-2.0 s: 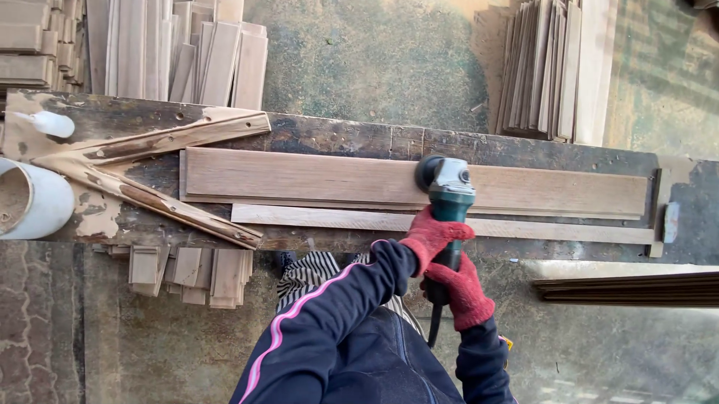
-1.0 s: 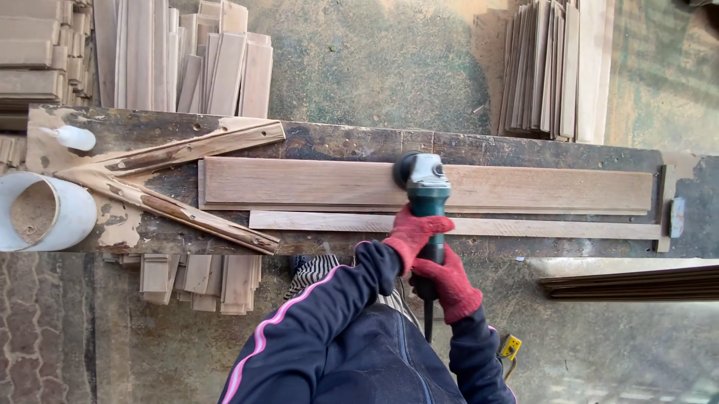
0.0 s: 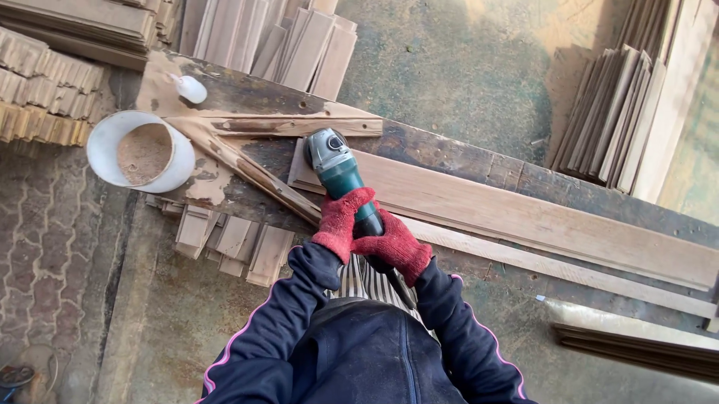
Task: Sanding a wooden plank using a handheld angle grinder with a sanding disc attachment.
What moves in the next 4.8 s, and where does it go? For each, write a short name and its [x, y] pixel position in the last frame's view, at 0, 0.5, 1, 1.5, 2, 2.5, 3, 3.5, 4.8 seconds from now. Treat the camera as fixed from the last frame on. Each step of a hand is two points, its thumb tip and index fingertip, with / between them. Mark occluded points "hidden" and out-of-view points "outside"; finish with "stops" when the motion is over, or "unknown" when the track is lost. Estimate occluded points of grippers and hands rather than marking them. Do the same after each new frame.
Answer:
teal angle grinder with sanding disc: [344, 183] [513, 224] [533, 249] [386, 215] [364, 214] [505, 256] [449, 240] [340, 205] [418, 214]
left hand: [372, 187]/[351, 185] [533, 243]/[509, 225] [558, 277]/[535, 254] [415, 226]/[395, 216] [391, 222]/[373, 213] [526, 284]/[507, 263] [469, 261]/[452, 243] [370, 219]/[354, 210] [437, 238]/[423, 219]
right hand: [345, 249]/[359, 229] [495, 284]/[504, 274] [511, 309]/[513, 295] [379, 288]/[393, 266] [359, 287]/[374, 263] [487, 320]/[487, 305] [433, 307]/[442, 289] [316, 272]/[339, 252] [394, 278]/[406, 264]

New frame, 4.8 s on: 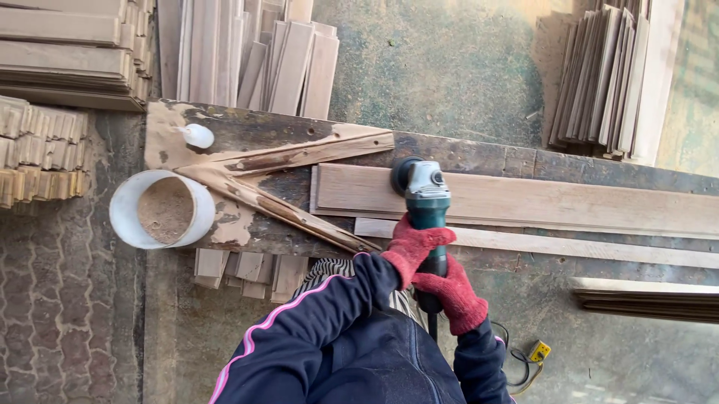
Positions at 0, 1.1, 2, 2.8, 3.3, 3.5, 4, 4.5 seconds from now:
teal angle grinder with sanding disc: [427, 214] [521, 229] [470, 218] [443, 217] [574, 242] [553, 245] [492, 248] [490, 245]
left hand: [450, 236]/[432, 218] [535, 249]/[516, 227] [492, 233]/[468, 216] [460, 227]/[432, 218] [599, 269]/[563, 247] [577, 270]/[545, 246] [517, 267]/[495, 249] [513, 263]/[493, 247]
right hand: [413, 282]/[422, 266] [509, 290]/[517, 272] [465, 284]/[472, 262] [450, 290]/[453, 262] [550, 297]/[556, 288] [529, 302]/[534, 290] [483, 312]/[487, 287] [485, 312]/[485, 283]

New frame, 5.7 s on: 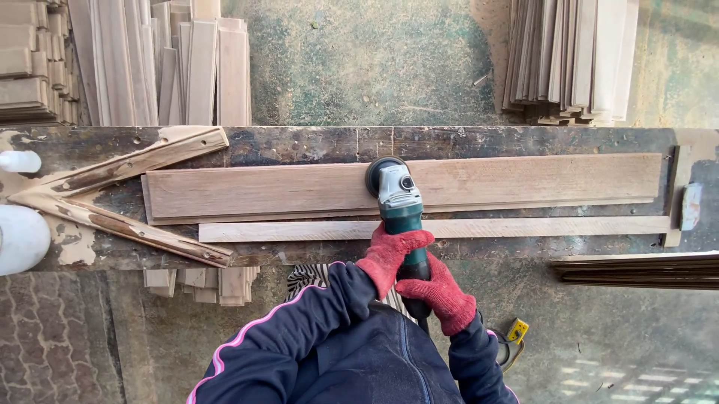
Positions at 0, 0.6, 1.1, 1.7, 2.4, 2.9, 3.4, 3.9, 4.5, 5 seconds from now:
teal angle grinder with sanding disc: [402, 221] [442, 224] [436, 224] [424, 233] [279, 220] [226, 215] [376, 202] [285, 205] [235, 210] [415, 211]
left hand: [433, 235]/[417, 221] [462, 240]/[454, 225] [453, 240]/[447, 227] [449, 244]/[436, 230] [302, 221]/[300, 213] [250, 212]/[253, 207] [379, 214]/[384, 201] [309, 206]/[308, 198] [258, 210]/[261, 207] [433, 220]/[424, 204]
right hand: [395, 291]/[404, 266] [430, 289]/[428, 269] [427, 286]/[425, 270] [403, 295]/[412, 277] [269, 281]/[285, 262] [218, 276]/[239, 255] [383, 237]/[378, 236] [261, 245]/[274, 244] [221, 255]/[243, 244] [395, 250]/[401, 252]

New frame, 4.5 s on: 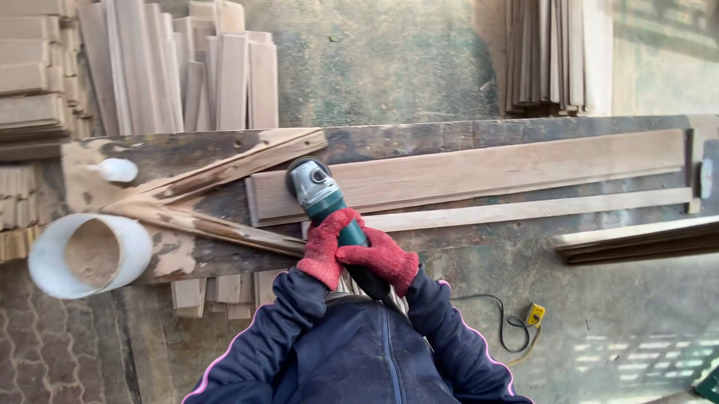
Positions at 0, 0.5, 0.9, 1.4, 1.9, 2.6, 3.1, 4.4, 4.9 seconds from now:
teal angle grinder with sanding disc: [331, 213] [499, 205] [437, 213] [295, 239] [443, 207] [418, 216] [387, 220] outside outside
long wide wooden plank: [472, 172] [472, 172] [472, 172] [472, 172] [472, 172] [472, 172] [472, 172] [579, 110] [551, 95]
left hand: [354, 212]/[347, 210] [515, 213]/[497, 199] [455, 217]/[440, 207] [316, 228]/[317, 227] [464, 213]/[449, 204] [440, 218]/[425, 211] [404, 218]/[400, 216] [580, 132]/[563, 110] unknown
right hand: [332, 258]/[342, 247] [492, 242]/[496, 244] [433, 256]/[437, 251] [302, 285]/[316, 266] [441, 250]/[444, 246] [421, 260]/[424, 251] [394, 263]/[396, 251] [710, 385]/[690, 354] [716, 355]/[699, 323]

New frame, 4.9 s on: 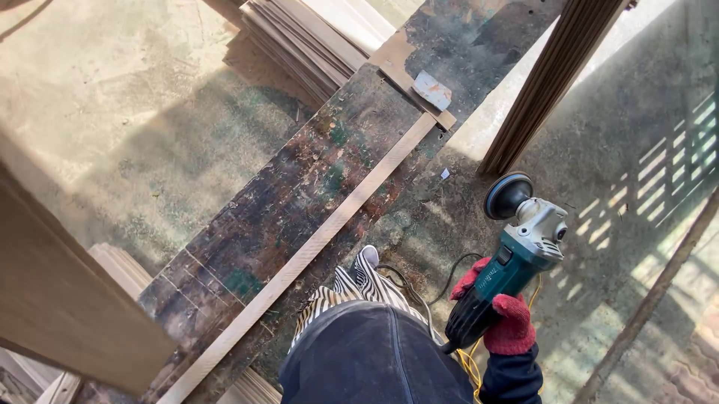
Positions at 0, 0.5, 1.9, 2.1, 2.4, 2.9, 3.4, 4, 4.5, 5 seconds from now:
teal angle grinder with sanding disc: [513, 261] [489, 238] hidden [373, 370] outside outside outside outside outside outside
long wide wooden plank: [204, 221] [99, 312] [255, 288] [256, 300] [215, 330] [184, 382] stops
right hand: [496, 305]/[479, 267] [485, 281]/[462, 245] unknown

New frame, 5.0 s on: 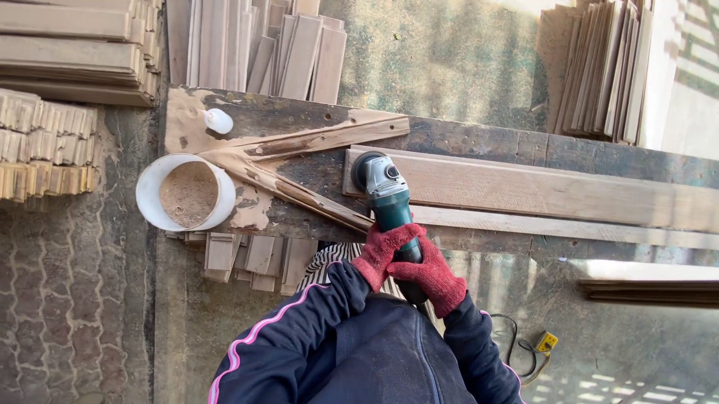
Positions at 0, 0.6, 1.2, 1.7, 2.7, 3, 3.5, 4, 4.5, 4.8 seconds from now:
teal angle grinder with sanding disc: [392, 210] [379, 207] [419, 210] [445, 215] [505, 225] [449, 230] [378, 233] [489, 232] [504, 239] [467, 238]
left hand: [420, 224]/[409, 213] [407, 214]/[394, 211] [442, 226]/[429, 219] [471, 230]/[455, 221] [523, 246]/[505, 233] [474, 254]/[459, 247] [403, 240]/[391, 233] [512, 250]/[493, 236] [529, 261]/[512, 248] [496, 252]/[476, 244]
right hand: [382, 272]/[396, 250] [372, 267]/[386, 243] [406, 263]/[418, 249] [433, 266]/[441, 252] [482, 278]/[489, 265] [429, 287]/[438, 271] [370, 295]/[381, 270] [474, 285]/[481, 272] [488, 292]/[494, 277] [461, 296]/[468, 277]

